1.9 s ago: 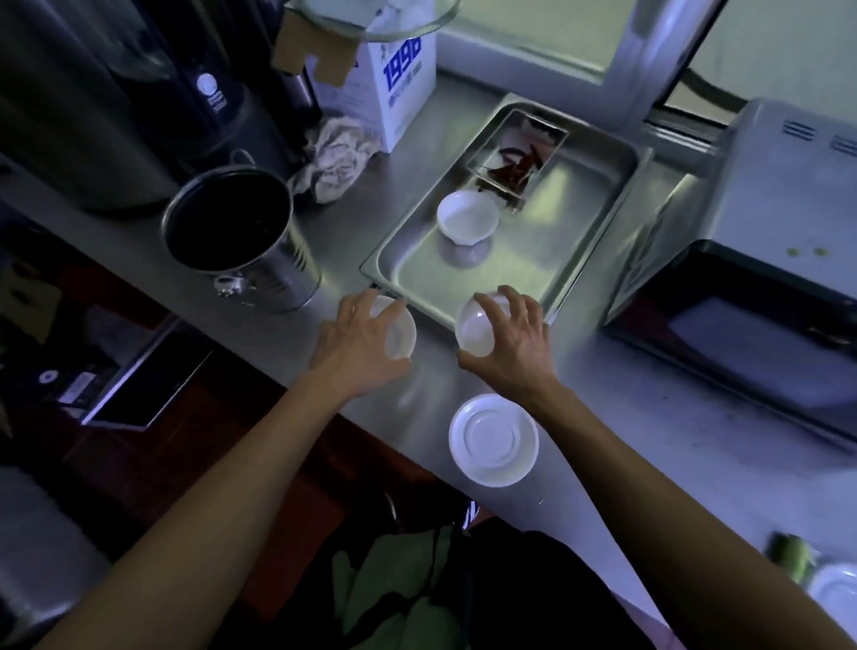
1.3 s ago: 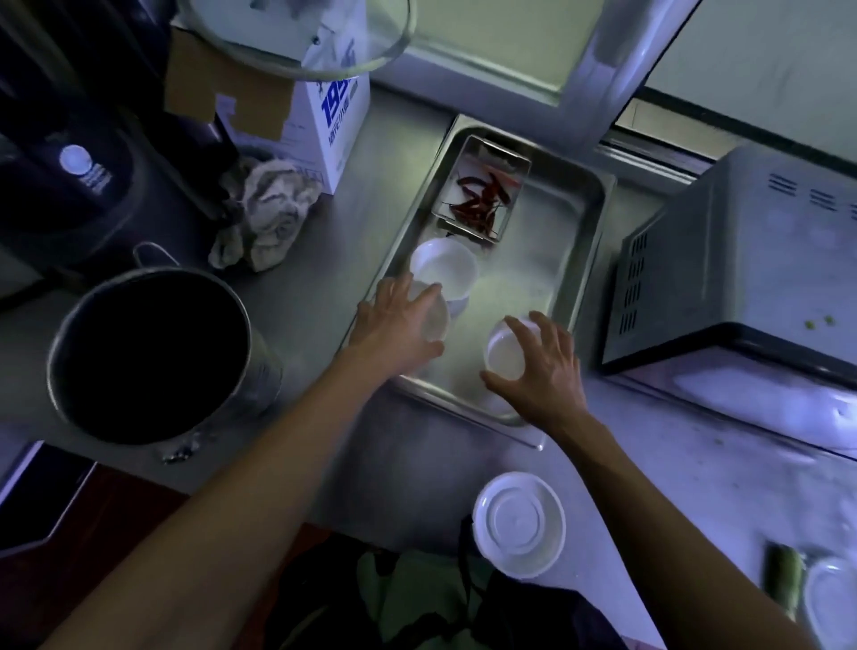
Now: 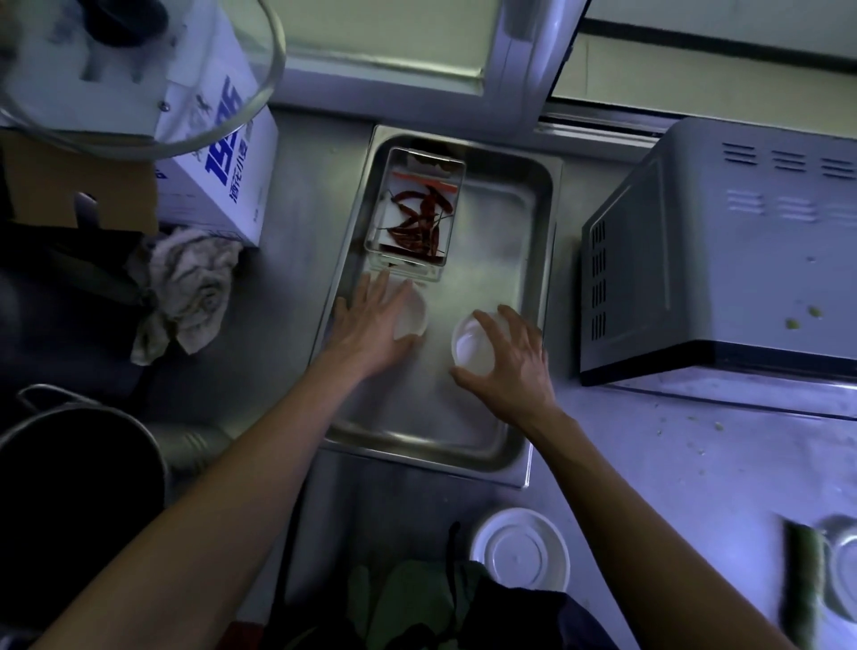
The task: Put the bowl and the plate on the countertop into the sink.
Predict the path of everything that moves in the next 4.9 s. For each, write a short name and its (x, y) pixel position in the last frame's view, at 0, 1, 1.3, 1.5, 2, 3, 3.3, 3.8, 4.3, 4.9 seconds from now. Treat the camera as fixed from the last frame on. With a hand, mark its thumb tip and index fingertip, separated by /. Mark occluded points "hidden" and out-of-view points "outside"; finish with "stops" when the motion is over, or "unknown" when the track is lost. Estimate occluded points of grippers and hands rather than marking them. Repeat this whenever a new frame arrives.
small white bowl: (482, 344) (386, 311) stops
small white plate: (520, 553) (520, 553) (520, 553) (520, 553) (520, 553) (520, 553) (520, 553) (523, 553) (643, 625) outside
left hand: (416, 338)/(407, 280) (347, 320)/(335, 287) (347, 332)/(335, 298) (344, 351)/(334, 316) (414, 442)/(407, 392) (526, 621)/(541, 571) (529, 630)/(546, 550) (538, 629)/(561, 536) outside/(698, 617) outside
right hand: (451, 371)/(478, 311) (361, 341)/(376, 286) (352, 333)/(376, 286) (373, 343)/(391, 293) (473, 416)/(482, 366) (572, 641)/(594, 593) outside/(607, 627) outside outside outside

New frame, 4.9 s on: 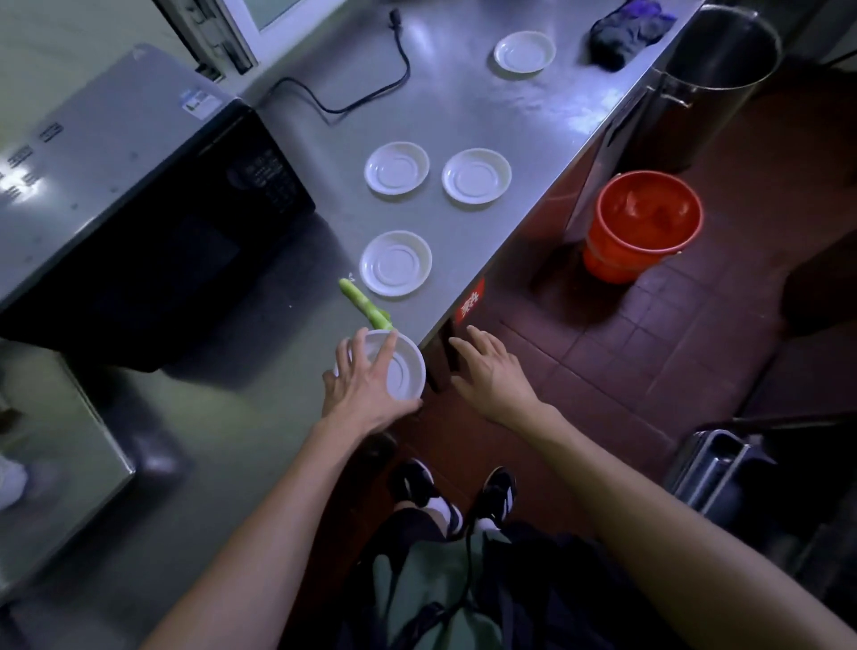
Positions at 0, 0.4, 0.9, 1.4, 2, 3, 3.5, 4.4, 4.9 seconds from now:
small white plate: (382, 370) (379, 329) (339, 308) (327, 312) (336, 321) (243, 627) (121, 628) (19, 499) (73, 467)
small white plate: (396, 263) (396, 263) (396, 263) (396, 263) (377, 256) (237, 500) (133, 493) (72, 425) (101, 415)
left hand: (422, 401)/(392, 332) (415, 349)/(381, 291) (378, 318)/(337, 276) (369, 313)/(318, 283) (375, 308)/(317, 298) (284, 587)/(193, 621) (169, 594)/(71, 618) (59, 497)/outside (104, 477)/(60, 438)
right hand: (458, 375)/(455, 335) (451, 331)/(444, 295) (395, 303)/(382, 256) (389, 306)/(354, 258) (385, 293)/(339, 258) (273, 544)/(184, 525) (158, 541)/(79, 507) (54, 481)/(24, 420) (55, 471)/(60, 400)

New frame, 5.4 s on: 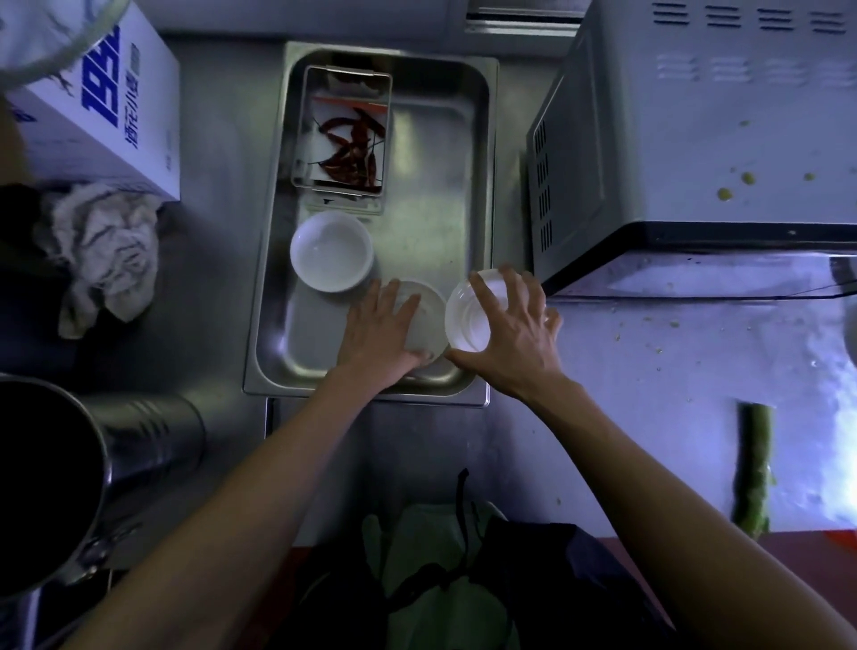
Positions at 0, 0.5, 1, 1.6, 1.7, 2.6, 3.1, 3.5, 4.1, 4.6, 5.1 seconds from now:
small white plate: (486, 312) (403, 315) (402, 321) (408, 325) stops
left hand: (423, 352)/(409, 294) (340, 355)/(330, 321) (323, 352)/(317, 324) (361, 362)/(358, 327) (389, 371)/(388, 332) (733, 646)/(740, 594) (834, 634)/(838, 593) outside outside outside outside
right hand: (445, 357)/(475, 274) (375, 361)/(385, 282) (368, 363)/(380, 288) (396, 361)/(416, 309) (428, 376)/(447, 326) outside outside outside outside outside outside

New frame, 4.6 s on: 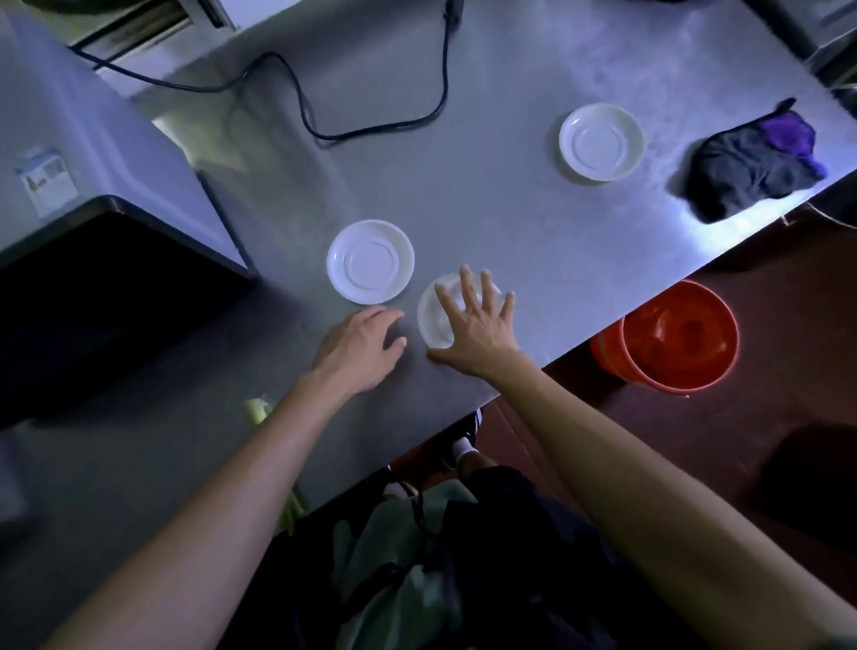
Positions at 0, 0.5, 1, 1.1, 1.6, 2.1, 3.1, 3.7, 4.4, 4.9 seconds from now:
small white plate: (370, 261) (370, 261) (370, 261) (370, 261) (368, 267) (293, 359) outside outside outside outside
small white plate: (459, 312) (456, 293) (456, 269) (455, 265) (453, 257) (380, 303) (48, 629) outside outside outside
left hand: (400, 337)/(397, 312) (396, 307)/(393, 283) (408, 284)/(381, 223) (412, 289)/(387, 222) (410, 296)/(376, 233) (347, 384)/(293, 314) outside outside outside outside
right hand: (427, 354)/(443, 284) (432, 337)/(437, 266) (426, 305)/(443, 237) (426, 302)/(444, 234) (426, 299)/(440, 228) (364, 358)/(351, 274) outside outside outside outside

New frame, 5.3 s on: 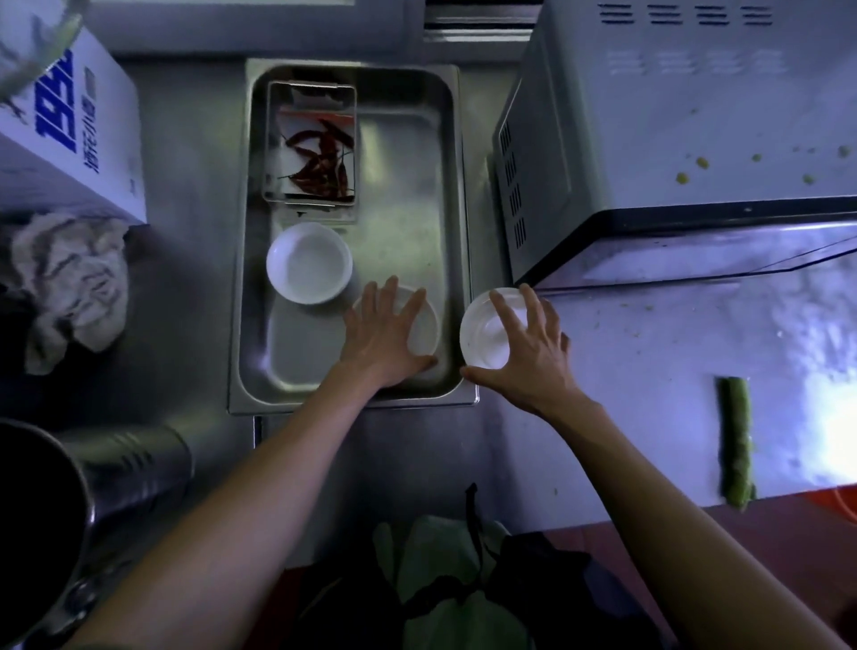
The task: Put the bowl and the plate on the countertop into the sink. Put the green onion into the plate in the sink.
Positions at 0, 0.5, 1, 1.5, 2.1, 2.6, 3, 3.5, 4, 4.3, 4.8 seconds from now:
small white plate: (398, 326) (395, 325) (374, 341) hidden hidden hidden hidden hidden hidden hidden hidden
small white plate: (502, 331) (492, 325) (395, 313) (385, 326) (389, 324) (395, 330) stops
left hand: (434, 360)/(419, 288) (426, 357)/(411, 298) (332, 349)/(330, 331) (313, 357)/(306, 328) (317, 358)/(308, 325) (419, 368)/(413, 337) (608, 460)/(601, 418) outside outside outside outside
right hand: (464, 374)/(498, 294) (451, 368)/(487, 285) (368, 367)/(381, 277) (359, 375)/(367, 296) (354, 361)/(373, 292) (471, 371)/(477, 331) (669, 491)/(678, 447) outside outside outside outside

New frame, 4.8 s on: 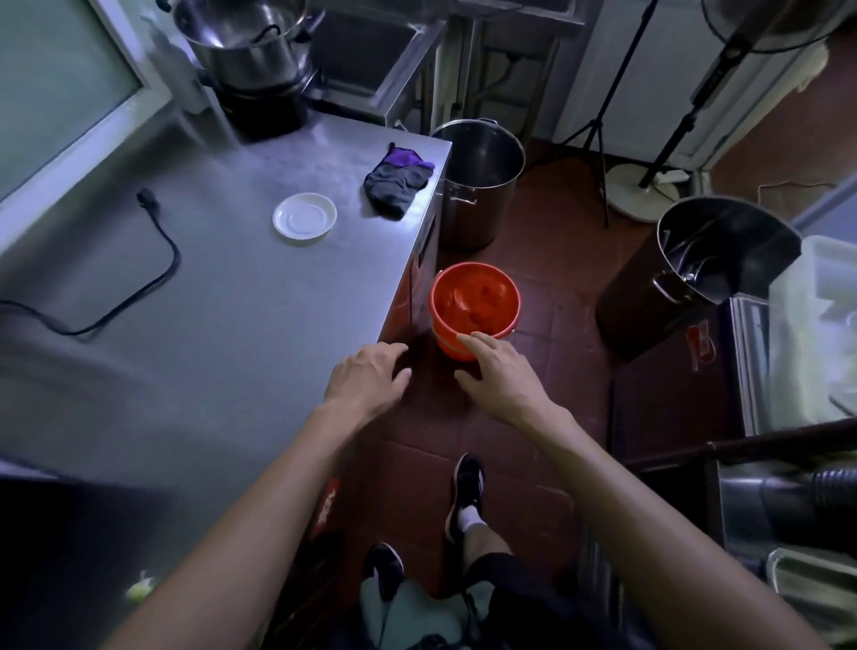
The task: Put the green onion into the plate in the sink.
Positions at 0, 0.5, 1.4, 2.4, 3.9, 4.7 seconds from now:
small white plate: (304, 216) (304, 216) (304, 216) (298, 217) (268, 516) (191, 518)
green onion stalk: (141, 590) (141, 590) (141, 590) (141, 590) (141, 590) (173, 630)
left hand: (408, 369)/(403, 345) (390, 285)/(379, 271) (286, 250)/(274, 245) (275, 237)/(266, 244) (298, 623)/(269, 649) (187, 612)/(162, 621)
right hand: (458, 374)/(459, 333) (440, 276)/(430, 247) (318, 236)/(303, 214) (315, 243)/(273, 220) (325, 529)/(227, 556) (246, 532)/(153, 546)

